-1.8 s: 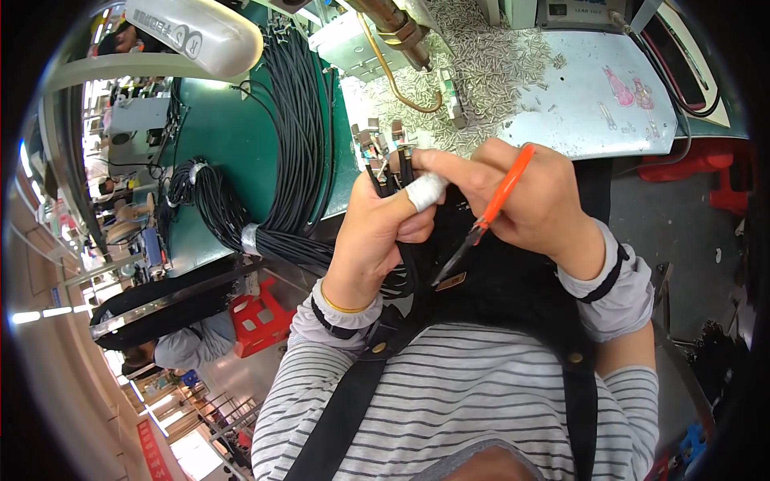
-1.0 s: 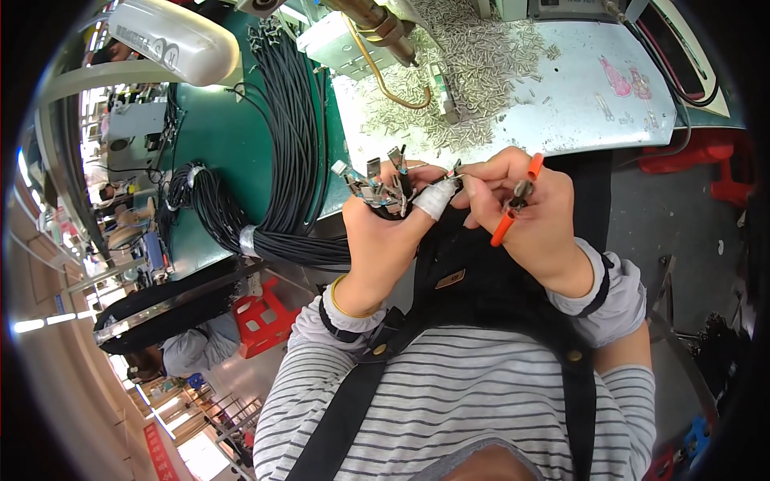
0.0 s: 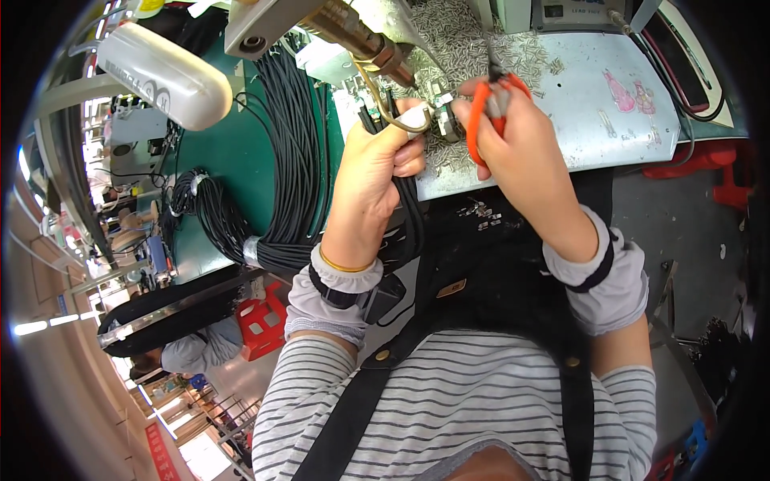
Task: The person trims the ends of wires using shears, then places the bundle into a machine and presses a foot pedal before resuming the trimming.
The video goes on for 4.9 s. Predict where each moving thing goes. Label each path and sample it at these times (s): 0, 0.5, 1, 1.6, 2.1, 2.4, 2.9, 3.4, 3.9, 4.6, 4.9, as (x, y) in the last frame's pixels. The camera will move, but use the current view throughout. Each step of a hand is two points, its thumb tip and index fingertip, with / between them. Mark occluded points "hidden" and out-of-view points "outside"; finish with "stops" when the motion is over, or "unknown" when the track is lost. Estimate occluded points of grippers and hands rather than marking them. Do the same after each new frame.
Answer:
orange-handled shears: (494, 96) (468, 88) (487, 100) (505, 178) (512, 200) (492, 167) (486, 244) (515, 213) (491, 208) (468, 87) (472, 86)
bunch of black cables with connectors: (387, 142) (382, 140) (384, 155) (405, 214) (389, 208) (402, 219) (382, 204) (381, 210) (385, 175) (379, 142) (381, 144)
left hand: (417, 112)/(417, 106) (415, 115)/(409, 110) (412, 129)/(420, 120) (441, 201)/(449, 187) (439, 201)/(428, 180) (442, 200)/(430, 181) (434, 201)/(427, 188) (430, 210)/(430, 191) (424, 163)/(423, 157) (411, 113)/(412, 109) (413, 112)/(414, 107)
right hand: (467, 109)/(471, 118) (455, 101)/(450, 104) (456, 105)/(457, 113) (462, 174)/(468, 179) (466, 184)/(470, 187) (462, 191)/(457, 210) (470, 197)/(464, 188) (464, 206)/(474, 201) (462, 211)/(485, 219) (447, 101)/(449, 107) (451, 100)/(453, 107)

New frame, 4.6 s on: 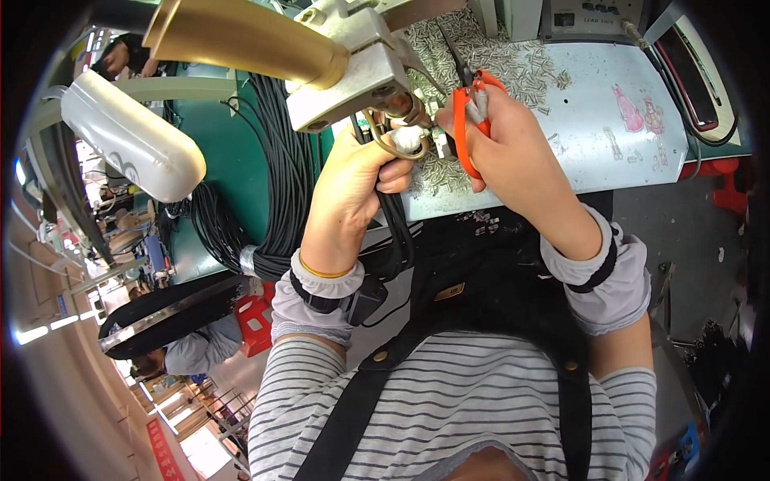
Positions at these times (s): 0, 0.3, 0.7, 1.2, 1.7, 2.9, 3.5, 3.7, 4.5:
orange-handled shears: (472, 100) (476, 99) (512, 149) (503, 183) (501, 243) (477, 233) (484, 99) (478, 100) (530, 153)
bunch of black cables with connectors: (375, 159) (378, 160) (385, 202) (421, 249) (387, 222) (378, 228) (380, 162) (379, 158) (367, 205)
left hand: (409, 128)/(410, 122) (412, 127)/(413, 121) (422, 166)/(427, 163) (448, 215)/(447, 207) (432, 217)/(431, 201) (435, 211)/(430, 195) (418, 126)/(411, 120) (415, 128)/(404, 126) (384, 154)/(408, 155)
right hand: (448, 116)/(451, 121) (452, 114)/(454, 120) (468, 150)/(471, 157) (465, 191)/(478, 207) (466, 198)/(474, 197) (456, 234)/(482, 243) (458, 109)/(461, 114) (452, 115)/(452, 118) (484, 156)/(490, 154)

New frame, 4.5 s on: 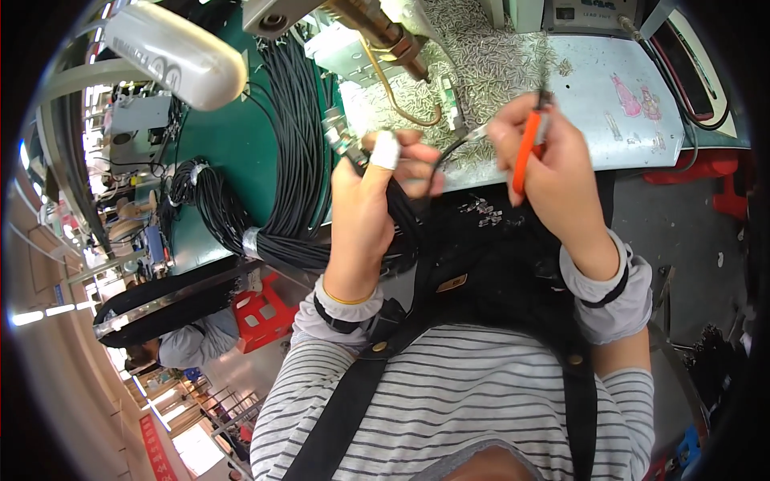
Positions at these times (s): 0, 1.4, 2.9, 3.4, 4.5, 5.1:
orange-handled shears: (533, 130) (503, 194) (520, 195) (485, 225) (478, 89) (529, 142)
bunch of black cables with connectors: (375, 178) (387, 218) (406, 222) (383, 208) (387, 135) (387, 181)
left hand: (394, 129)/(416, 134) (445, 209)/(441, 196) (448, 208)/(443, 194) (444, 205)/(438, 185) (422, 108)/(416, 106) (441, 172)/(445, 162)
right hand: (490, 132)/(495, 132) (469, 200)/(471, 211) (473, 193)/(472, 192) (466, 224)/(487, 231) (458, 100)/(461, 102) (489, 143)/(502, 143)

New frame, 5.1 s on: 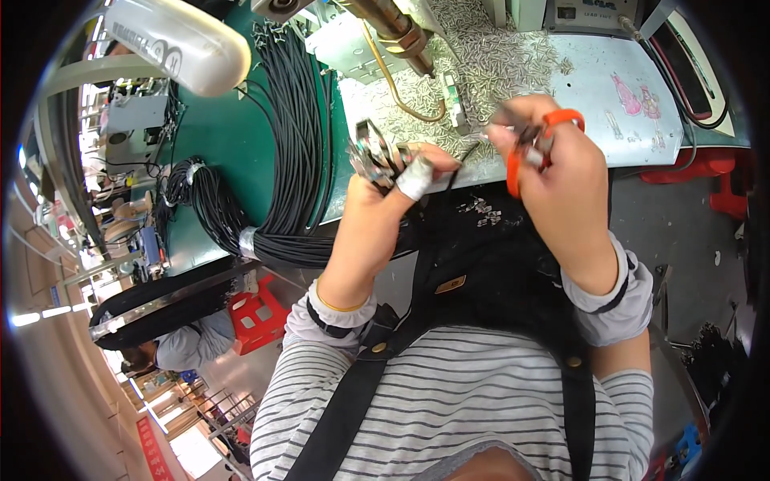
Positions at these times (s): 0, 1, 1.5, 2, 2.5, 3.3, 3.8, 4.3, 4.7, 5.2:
orange-handled shears: (533, 139) (533, 204) (517, 206) (523, 191) (479, 221) (489, 76) (487, 79) (521, 117) (507, 200) (528, 193)
bunch of black cables with connectors: (390, 178) (389, 214) (390, 213) (393, 212) (380, 211) (390, 133) (390, 133) (400, 188) (391, 207) (393, 214)
left hand: (445, 169)/(449, 159) (438, 215)/(428, 181) (453, 207)/(445, 193) (448, 204)/(444, 187) (442, 202)/(436, 184) (427, 104)/(421, 101) (428, 107)/(419, 103) (436, 158)/(441, 155) (429, 194)/(432, 162) (428, 207)/(438, 176)
right hand: (494, 140)/(506, 140) (473, 202)/(469, 183) (473, 204)/(472, 187) (474, 189)/(473, 187) (458, 229)/(484, 230) (461, 89)/(464, 101) (463, 93)/(461, 98) (473, 123)/(479, 143) (479, 184)/(496, 184) (486, 195)/(509, 194)

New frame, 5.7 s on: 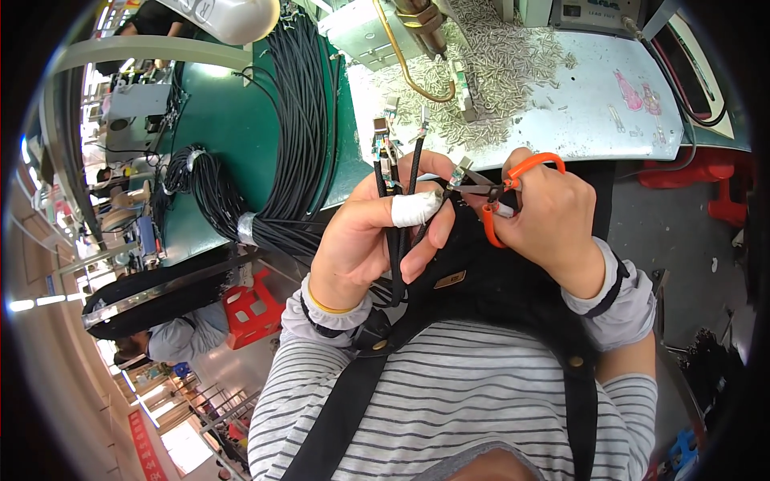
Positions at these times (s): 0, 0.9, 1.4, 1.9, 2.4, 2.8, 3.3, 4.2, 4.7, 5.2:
orange-handled shears: (509, 192) (538, 252) (494, 250) (562, 199) (520, 197) (522, 198) (553, 190) (545, 150) (493, 231) (537, 230)
bunch of black cables with connectors: (396, 204) (404, 209) (409, 209) (403, 207) (400, 215) (400, 213) (405, 211) (433, 198) (413, 193) (402, 197)
left hand: (420, 194)/(447, 171) (442, 200)/(461, 179) (460, 203)/(457, 182) (441, 199)/(455, 182) (435, 212)/(456, 191) (433, 213)/(454, 193) (452, 209)/(460, 184) (474, 205)/(483, 195) (462, 190)/(452, 152) (461, 207)/(455, 182)
right hand: (479, 195)/(519, 184) (500, 190)/(500, 167) (491, 196)/(488, 172) (515, 189)/(533, 172) (488, 207)/(536, 190) (491, 203)/(536, 187) (504, 176)/(490, 179) (480, 163)/(494, 179) (490, 192)/(484, 169) (486, 204)/(493, 185)

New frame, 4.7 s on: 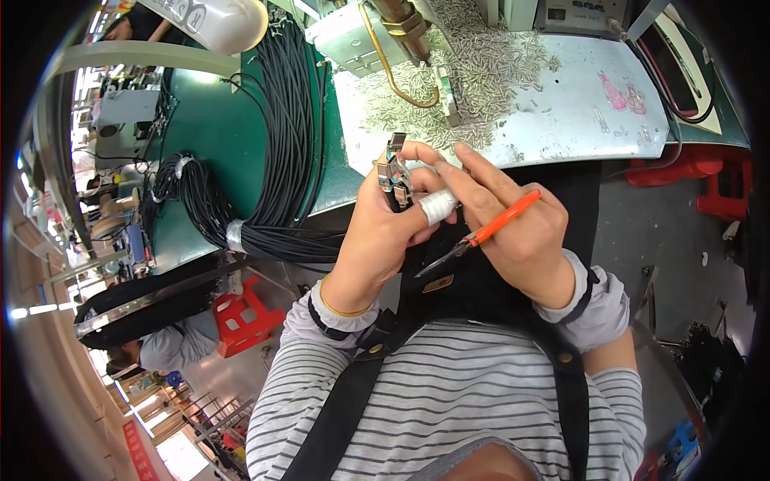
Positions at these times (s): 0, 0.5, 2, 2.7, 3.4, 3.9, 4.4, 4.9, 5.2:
orange-handled shears: (479, 234) (522, 232) (484, 85) (482, 79) (518, 138) (488, 78) (482, 78) (507, 104) (508, 146)
bunch of black cables with connectors: (399, 198) (389, 202) (388, 122) (383, 121) (376, 173) (387, 120) (384, 122) (391, 144) (394, 173)
left hand: (448, 194)/(438, 157) (447, 211)/(440, 187) (420, 98)/(420, 90) (424, 98)/(420, 92) (431, 156)/(429, 144) (427, 96)/(426, 93) (420, 98)/(409, 95) (420, 114)/(428, 109) (440, 165)/(445, 151)
right hand: (475, 196)/(469, 173) (471, 208)/(478, 189) (461, 87)/(469, 98) (455, 86)/(456, 95) (474, 140)/(467, 158) (464, 78)/(466, 87) (454, 85)/(457, 95) (466, 104)/(470, 112) (465, 142)/(472, 136)

